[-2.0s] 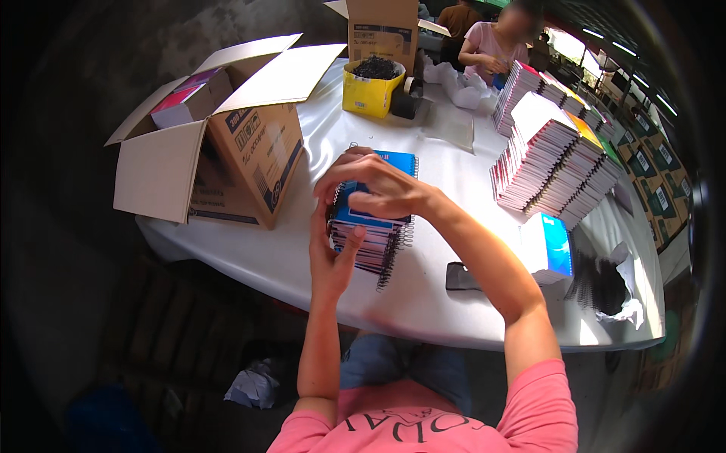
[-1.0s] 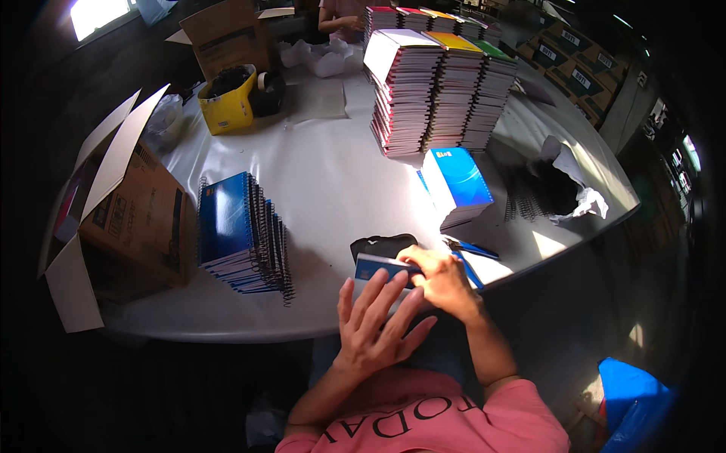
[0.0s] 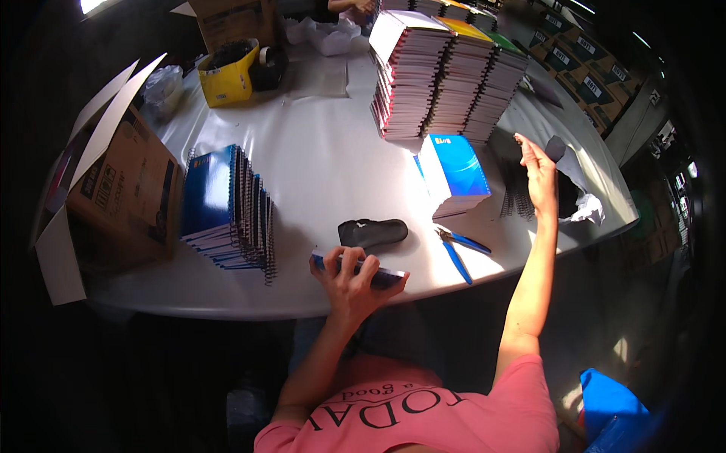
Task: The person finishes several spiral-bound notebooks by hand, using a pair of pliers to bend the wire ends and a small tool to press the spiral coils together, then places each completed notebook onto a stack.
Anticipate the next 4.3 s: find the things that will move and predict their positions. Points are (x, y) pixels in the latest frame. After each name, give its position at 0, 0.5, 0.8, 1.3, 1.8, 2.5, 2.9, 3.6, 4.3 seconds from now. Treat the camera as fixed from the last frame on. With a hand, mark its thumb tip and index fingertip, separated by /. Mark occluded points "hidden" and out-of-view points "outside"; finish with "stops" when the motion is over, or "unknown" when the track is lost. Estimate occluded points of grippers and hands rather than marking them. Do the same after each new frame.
blue notebook: (361, 272) (358, 270) (360, 267) (360, 274) (361, 275) (365, 270) (363, 269) (361, 266) (339, 254)
black spiral coil: (523, 153) (410, 273) (399, 279) (399, 295) (403, 295) (377, 285) (365, 277) (354, 262) (316, 252)
black flat pressing tool: (372, 233) (372, 233) (372, 233) (372, 233) (410, 277) (392, 241) (368, 241) (368, 225) (368, 225)
blue-handled pliers: (458, 247) (458, 247) (458, 247) (458, 247) (458, 247) (458, 247) (458, 247) (458, 247) (366, 275)
left hand: (400, 273)/(373, 270) (398, 274)/(374, 266) (405, 275)/(375, 259) (390, 281)/(360, 261) (389, 285)/(357, 268) (387, 282)/(348, 251) (381, 276)/(329, 241) (342, 249)/(325, 239) (340, 258)/(272, 242)
right hand: (526, 144)/(517, 137) (413, 280)/(409, 264) (418, 271)/(409, 260) (410, 245)/(395, 220) (416, 272)/(410, 267) (408, 251)/(394, 240) (391, 247)/(376, 241) (421, 239)/(412, 218) (365, 296)/(362, 261)

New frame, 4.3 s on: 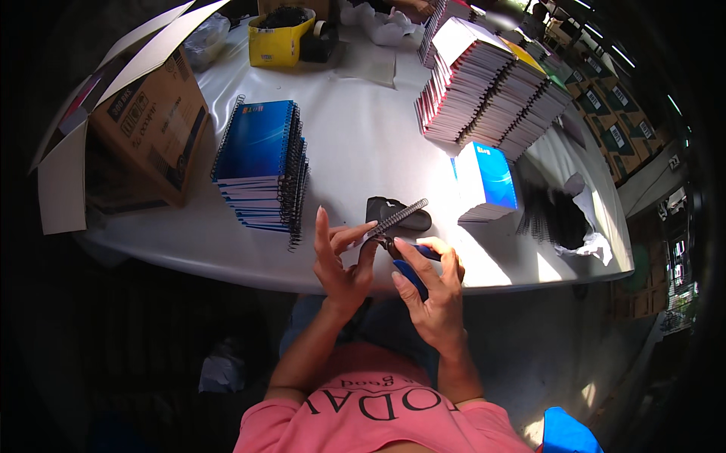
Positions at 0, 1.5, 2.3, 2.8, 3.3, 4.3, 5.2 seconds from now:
blue notebook: (381, 232) (258, 137) (247, 140) stops
blue notebook: (495, 176) (495, 176) (505, 172) (393, 249) stops
black spiral coil: (396, 219) (227, 136) (221, 136) stops
black spiral coil: hidden hidden hidden hidden hidden (449, 256) (449, 282)
blue-handled pliers: (405, 257) (489, 256) stops
left hand: (372, 238)/(314, 208) (241, 173)/(225, 152) (316, 248)/(256, 218) (428, 266)/(413, 249) (423, 259)/(403, 245) (426, 262)/(402, 246) (413, 267)/(394, 247)
right hand: (394, 279)/(399, 244) (277, 112)/(285, 88) (515, 199)/(525, 199) (511, 226)/(520, 207) (537, 200)/(541, 187) (436, 269)/(436, 250) (416, 215)/(419, 199)

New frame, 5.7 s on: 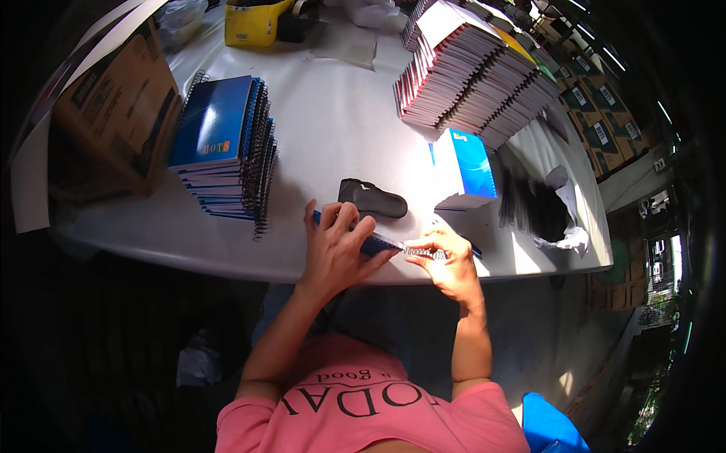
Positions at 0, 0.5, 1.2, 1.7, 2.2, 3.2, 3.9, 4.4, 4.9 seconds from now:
blue notebook: (360, 237) (362, 242) (359, 243) (369, 238) (370, 244) (363, 236) (352, 224) (351, 205) (317, 153)
black spiral coil: (425, 253) (422, 271) (410, 259) (403, 251) (383, 239) (382, 226) (367, 207) (361, 188) (296, 119)
black flat pressing tool: (372, 199) (377, 199) (412, 265) (386, 221) (394, 214) (370, 194) stops
blue-handled pliers: (474, 250) (474, 250) (474, 250) (474, 250) (474, 250) (455, 242) (378, 263) (431, 241) (454, 249)
left hand: (390, 251)/(366, 234) (385, 258)/(360, 236) (379, 260)/(356, 239) (377, 248)/(341, 207) (379, 245)/(333, 198) (363, 228)/(287, 183) (346, 229)/(276, 195) (330, 210)/(278, 183) (235, 206)/(211, 172)
right hand: (410, 254)/(408, 241) (394, 209)/(389, 186) (409, 253)/(401, 243) (397, 235)/(388, 225) (391, 217)/(374, 212) (447, 257)/(453, 237) (371, 279)/(372, 245) (426, 256)/(428, 235) (369, 143)/(384, 105)

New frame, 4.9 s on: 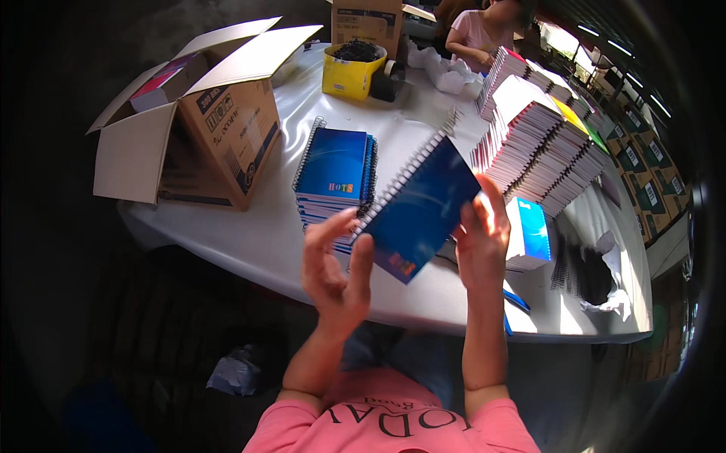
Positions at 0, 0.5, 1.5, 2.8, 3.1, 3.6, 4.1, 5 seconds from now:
blue notebook: (417, 207) (359, 145) (338, 159) stops
blue notebook: (534, 230) (534, 230) (530, 235) (443, 285) (431, 287) (426, 287) (420, 287) (418, 288)
black spiral coil: (403, 177) (387, 168) (370, 167) stops
left hand: (360, 236)/(344, 206) (300, 182)/(296, 161) (428, 276)/(409, 246) (477, 302)/(461, 281) (466, 306)/(448, 286) (461, 305)/(444, 287) (458, 303)/(443, 286) (456, 302)/(437, 286)
right hand: (459, 205)/(471, 174) (333, 127)/(307, 124) (541, 248)/(549, 240) (556, 262)/(563, 253) (557, 257)/(566, 253) (560, 244)/(561, 241) (552, 236)/(555, 231) (476, 298)/(477, 280)

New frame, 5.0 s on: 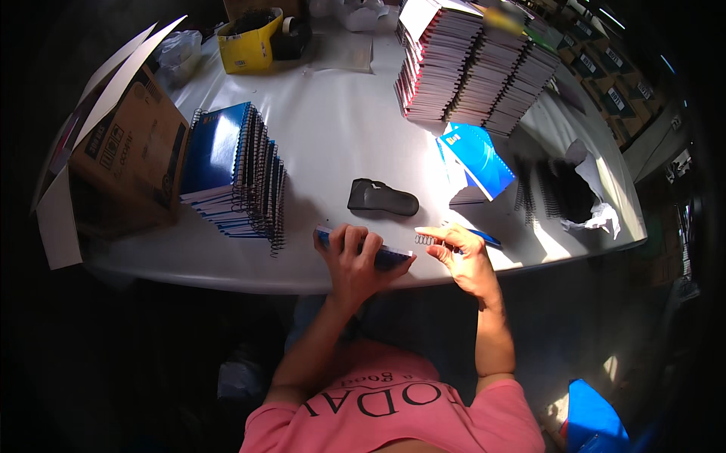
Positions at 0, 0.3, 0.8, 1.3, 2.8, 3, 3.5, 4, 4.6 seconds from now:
blue notebook: (364, 249) (366, 250) (365, 245) (364, 251) (358, 244) (357, 243) (374, 249) (362, 245) (360, 234)
black spiral coil: (431, 240) (423, 247) (433, 255) (417, 260) (403, 267) (401, 265) (389, 251) (370, 234) (375, 219)
black flat pressing tool: (382, 198) (382, 198) (382, 198) (382, 198) (421, 258) (422, 257) (363, 232) (372, 187) (372, 187)
blue-handled pliers: (482, 236) (482, 236) (482, 236) (482, 236) (482, 236) (482, 236) (482, 236) (451, 236) (374, 272)
left hand: (408, 256)/(379, 245) (411, 256)/(383, 242) (411, 261)/(384, 239) (405, 262)/(376, 245) (393, 255)/(353, 227) (393, 255)/(346, 219) (387, 251)/(337, 215) (352, 236)/(328, 217) (361, 243)/(349, 237)
right hand: (428, 249)/(423, 228) (427, 250)/(421, 237) (431, 261)/(420, 248) (423, 260)/(411, 246) (413, 237)/(405, 231) (407, 236)/(399, 231) (384, 232)/(365, 225) (444, 235)/(452, 206) (373, 284)/(380, 250)

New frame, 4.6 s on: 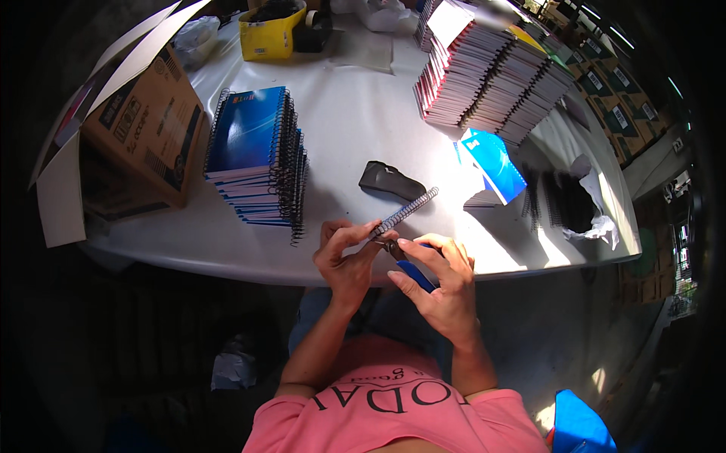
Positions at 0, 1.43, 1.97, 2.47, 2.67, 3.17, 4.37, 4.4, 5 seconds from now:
blue notebook: (386, 226) (262, 114) (254, 129) (244, 130) stops
blue notebook: (495, 165) (495, 165) (495, 165) (495, 165) (499, 170) (420, 231) (402, 237) (402, 235) (392, 238)
black spiral coil: (404, 213) (213, 103) (210, 130) (208, 127) (208, 127) hidden hidden hidden hidden
blue-handled pliers: (410, 262) hidden (478, 246) stops
left hand: (380, 237)/(370, 230) (195, 183)/(177, 160) (212, 149)/(217, 130) (151, 270)/(137, 227) (294, 301)/(237, 257) (435, 255)/(424, 218) (423, 244)/(404, 231) stops
right hand: (395, 276)/(405, 243) (314, 58)/(311, 46) (288, 74)/(271, 95) (476, 124)/(492, 110) (508, 168)/(515, 172) (467, 231)/(478, 204) (535, 191)/(536, 183) (537, 194)/(539, 184) (525, 209)/(526, 199)

